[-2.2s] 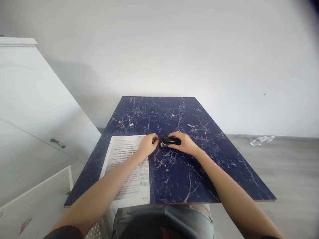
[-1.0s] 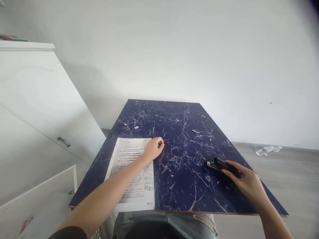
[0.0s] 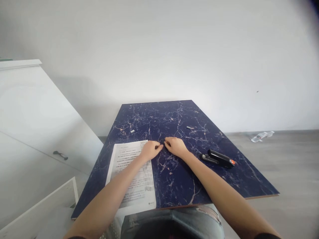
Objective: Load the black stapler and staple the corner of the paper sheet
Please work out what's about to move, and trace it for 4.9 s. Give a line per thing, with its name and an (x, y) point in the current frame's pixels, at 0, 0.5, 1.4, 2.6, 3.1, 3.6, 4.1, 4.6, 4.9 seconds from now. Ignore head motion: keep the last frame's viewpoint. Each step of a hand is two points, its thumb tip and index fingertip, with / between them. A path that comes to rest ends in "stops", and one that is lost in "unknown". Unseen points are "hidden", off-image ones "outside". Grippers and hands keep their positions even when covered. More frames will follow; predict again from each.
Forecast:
black stapler with orange button: (219, 159) (219, 159) (172, 140) stops
left hand: (163, 145)/(156, 152) (162, 145)/(155, 151) (157, 139)/(157, 146) (158, 139)/(156, 138) (161, 144)/(161, 142) (158, 144)/(159, 140) (152, 141)/(151, 134) (132, 134)/(134, 133) (134, 133)/(136, 131)
right hand: (166, 143)/(168, 146) (214, 146)/(214, 151) (174, 142)/(172, 137) (180, 133)/(175, 134) (172, 145)/(171, 138) stops

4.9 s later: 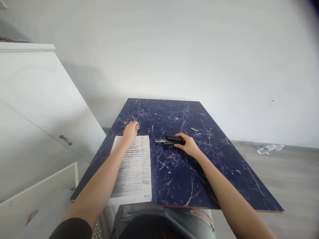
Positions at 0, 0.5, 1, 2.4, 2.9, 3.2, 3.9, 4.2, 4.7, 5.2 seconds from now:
black stapler with orange button: (174, 140) (174, 140) (174, 140) (174, 140) (174, 140) (176, 140) (175, 140) (175, 140) (174, 140) (188, 147)
small silver staple strip: (137, 126) (156, 131) (159, 136) (161, 140) hidden hidden hidden hidden hidden hidden
left hand: (137, 128)/(140, 126) (156, 131)/(160, 130) (160, 138)/(164, 133) (160, 143)/(161, 141) (158, 143)/(160, 141) (159, 141)/(157, 139) (163, 142)/(163, 138) (163, 145)/(164, 138) (159, 143)/(157, 146) (159, 143)/(157, 145)
right hand: (176, 145)/(175, 138) (176, 145)/(175, 138) (176, 144)/(175, 138) (176, 145)/(175, 138) (176, 144)/(175, 138) (179, 146)/(179, 136) (180, 146)/(180, 138) (180, 146)/(180, 137) (176, 144)/(175, 134) (190, 150)/(191, 145)

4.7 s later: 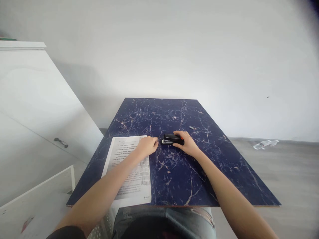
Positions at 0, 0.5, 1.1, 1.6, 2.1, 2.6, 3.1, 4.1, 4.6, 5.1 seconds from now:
black stapler with orange button: (172, 139) (187, 146) (225, 165) stops
printed white paper sheets: (128, 169) (128, 169) (128, 169) (128, 169) (128, 169) (128, 169) (128, 169) (160, 147) stops
left hand: (158, 143)/(156, 145) (157, 143)/(156, 145) (157, 143)/(156, 146) (157, 143)/(155, 146) (157, 141)/(155, 145) (158, 142)/(157, 146) (153, 134)/(152, 139) (142, 130)/(142, 129) (145, 132)/(144, 137) (146, 136)/(144, 137)
right hand: (175, 144)/(174, 133) (189, 149)/(190, 144) (226, 169)/(229, 163) (206, 166)/(209, 166) (159, 136)/(163, 141) (160, 137)/(164, 142) (157, 140)/(160, 144) (170, 139)/(168, 140) (174, 133)/(177, 136) (173, 135)/(174, 137)

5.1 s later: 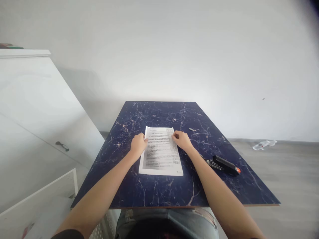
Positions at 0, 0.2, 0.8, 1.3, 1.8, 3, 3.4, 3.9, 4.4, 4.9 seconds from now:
black stapler with orange button: (224, 166) (224, 166) (224, 166) (224, 166) (221, 165) (183, 147) (183, 147) (180, 148) (181, 149) (183, 147)
printed white paper sheets: (160, 150) (159, 147) (159, 138) (158, 136) stops
left hand: (147, 139)/(145, 140) (146, 134)/(147, 136) (146, 130)/(144, 125) (150, 138)/(153, 131) (150, 138)/(153, 131) (151, 135)/(153, 128) stops
right hand: (173, 137)/(175, 139) (173, 135)/(175, 134) (173, 133)/(173, 133) (183, 135)/(182, 132) (219, 166)/(218, 157) (181, 146)/(177, 141) (182, 143)/(180, 138) (178, 130)/(177, 135) (177, 132)/(176, 136) (176, 132)/(175, 137)

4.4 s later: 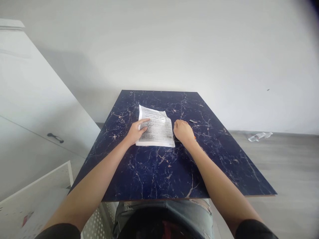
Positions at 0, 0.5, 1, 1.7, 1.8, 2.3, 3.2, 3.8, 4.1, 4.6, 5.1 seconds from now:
black stapler with orange button: (180, 141) (183, 139) (185, 138) (186, 138) (185, 137) (181, 139) (185, 138) stops
printed white paper sheets: (155, 128) (155, 128) (154, 128) (155, 128) (154, 128) (154, 128) (150, 128) (144, 140) (143, 147) (152, 137) (152, 140)
right hand: (177, 123)/(175, 127) (176, 124)/(175, 128) (176, 127)/(174, 127) (175, 129)/(173, 129) (177, 126)/(175, 128) (181, 123)/(179, 128) (152, 146)/(150, 143) (152, 152)/(148, 151) (151, 159)/(147, 158) (158, 146)/(161, 147) (161, 142)/(161, 144)

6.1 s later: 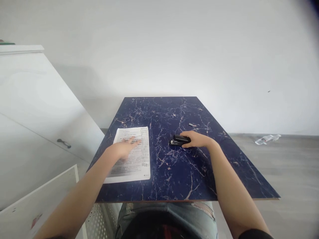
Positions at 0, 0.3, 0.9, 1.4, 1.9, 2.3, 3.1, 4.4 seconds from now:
black stapler with orange button: (180, 140) (180, 140) (170, 137) (171, 136) (171, 137) (170, 136) (167, 128) (171, 127)
printed white paper sheets: (129, 153) (125, 159) (122, 161) stops
left hand: (130, 158)/(139, 143) (125, 164)/(138, 147) (157, 128)/(159, 121) (145, 123)/(153, 120) (149, 123)/(156, 122) (149, 124)/(156, 122) (149, 123)/(157, 122) (152, 121)/(159, 125)
right hand: (183, 146)/(182, 142) (182, 144)/(182, 141) (171, 141)/(170, 134) (179, 129)/(175, 132) (177, 131)/(174, 132) (175, 135)/(173, 133) (177, 131)/(171, 127) (172, 131)/(172, 127)

